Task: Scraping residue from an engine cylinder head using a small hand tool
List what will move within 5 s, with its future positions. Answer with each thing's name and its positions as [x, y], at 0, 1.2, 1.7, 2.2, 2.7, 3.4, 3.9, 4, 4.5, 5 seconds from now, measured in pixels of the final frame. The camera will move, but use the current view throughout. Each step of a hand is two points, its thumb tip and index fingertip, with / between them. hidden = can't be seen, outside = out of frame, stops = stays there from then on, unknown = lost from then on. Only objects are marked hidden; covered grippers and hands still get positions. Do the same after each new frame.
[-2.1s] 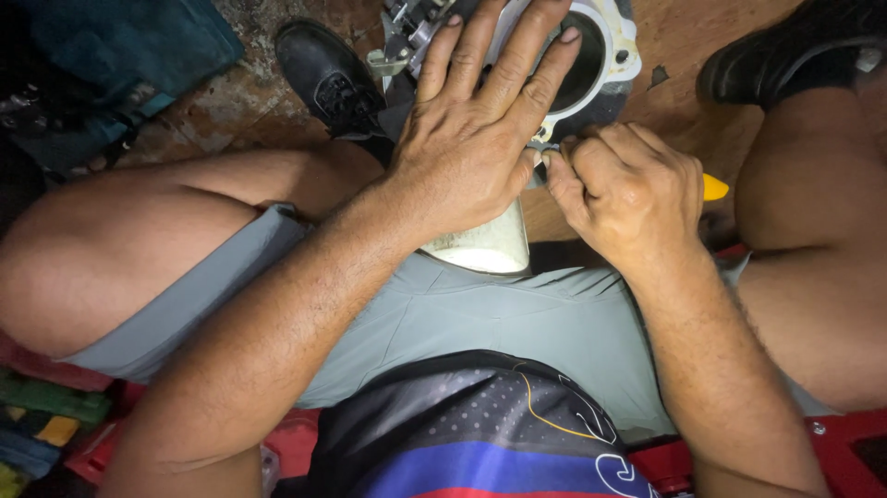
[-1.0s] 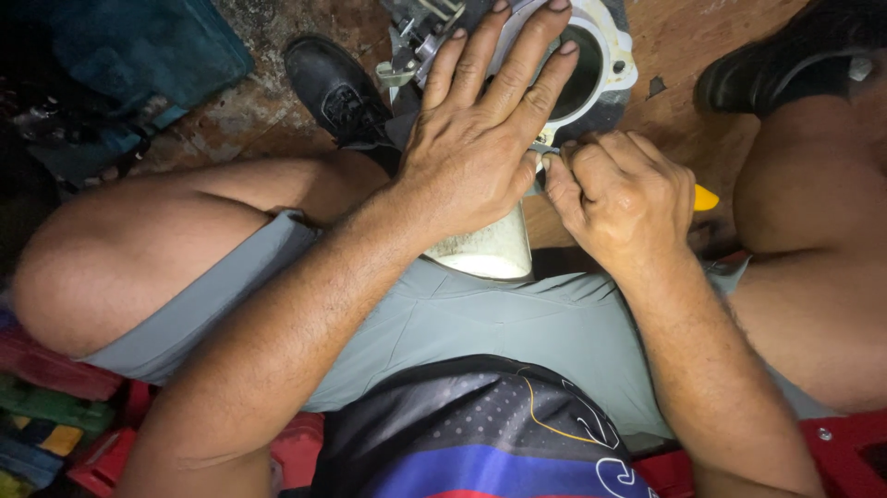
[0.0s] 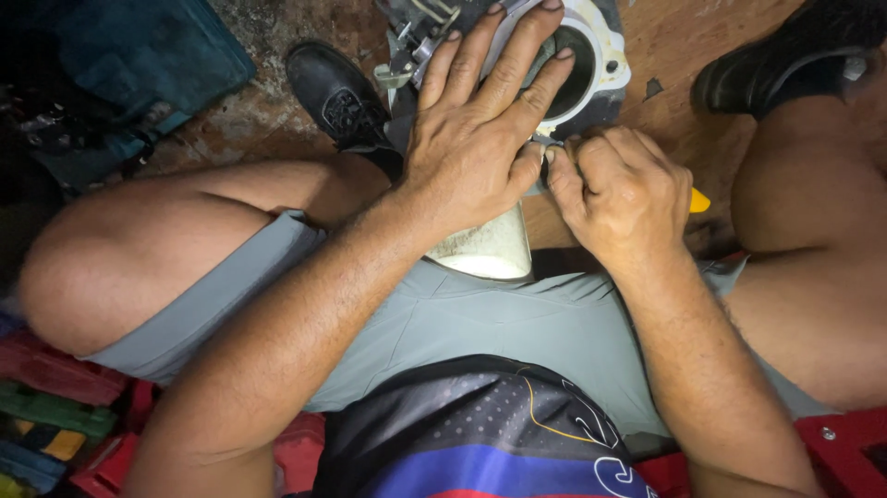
left hand: [530, 143]/[563, 56] [544, 156]/[563, 49] [533, 158]/[564, 48] [531, 151]/[564, 51] [532, 158]/[567, 50] [543, 154]/[564, 51] stops
right hand: [562, 146]/[588, 167] [566, 157]/[588, 172] [563, 164]/[588, 180] [561, 158]/[591, 184] [564, 155]/[586, 175] [567, 154]/[595, 180] [571, 158]/[590, 171] [568, 160]/[592, 177] [571, 154]/[596, 173] [573, 154]/[595, 166]

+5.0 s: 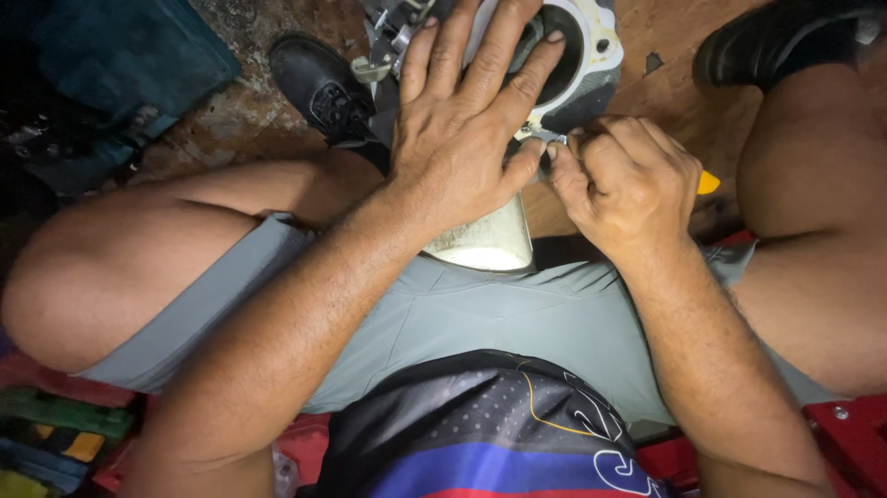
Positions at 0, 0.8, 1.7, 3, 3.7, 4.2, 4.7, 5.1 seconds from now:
yellow-handled scraping knife: [626, 159] [627, 159] [623, 158] [618, 154] [627, 160] [647, 164] [707, 180] [666, 163]
silver engine cylinder block: [513, 53] [510, 55] [508, 54] [506, 49] [511, 49] [497, 56] [500, 66] [519, 54]
left hand: [537, 141]/[555, 40] [541, 120]/[551, 38] [528, 132]/[551, 38] [520, 128]/[550, 37] [537, 120]/[544, 46] [553, 113]/[535, 55] [470, 114]/[539, 32] [449, 117]/outside
right hand: [564, 141]/[588, 153] [568, 124]/[590, 141] [557, 137]/[582, 157] [553, 132]/[580, 149] [568, 125]/[593, 148] [584, 114]/[604, 144] [666, 148]/[690, 143] [626, 160]/[637, 141]

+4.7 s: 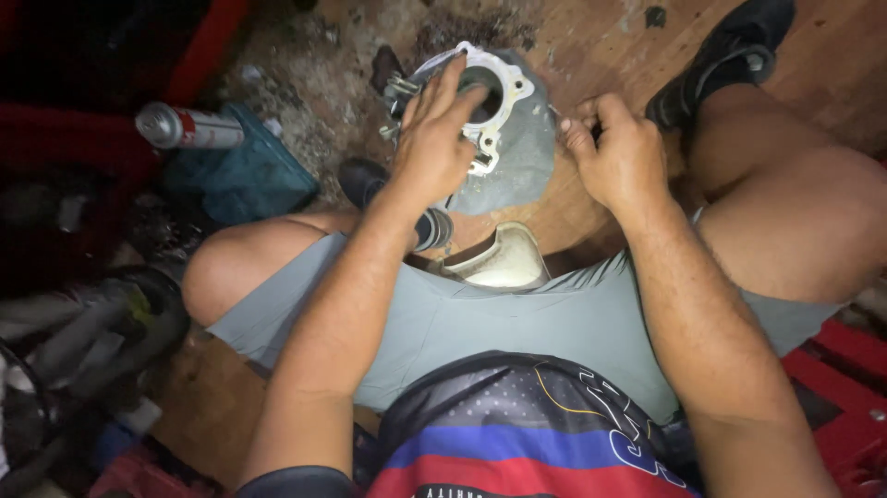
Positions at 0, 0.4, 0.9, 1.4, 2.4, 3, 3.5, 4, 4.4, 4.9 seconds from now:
yellow-handled scraping knife: [610, 141] [601, 154] [624, 152] [608, 167] [568, 165] stops
silver engine cylinder block: [464, 111] [473, 101] [475, 110] [454, 117] [464, 133] [466, 138] [469, 135] stops
left hand: [453, 143]/[481, 87] [441, 147]/[445, 73] [456, 156]/[456, 85] [451, 186]/[483, 95] [498, 169]/[485, 83] [501, 168]/[486, 91] [501, 163]/[488, 92] stops
right hand: [574, 128]/[589, 122] [571, 157]/[577, 145] [574, 154]/[577, 143] [562, 171]/[567, 159] [512, 161]/[537, 169] [515, 151]/[537, 165] [517, 149]/[540, 163] [522, 151]/[540, 159] stops

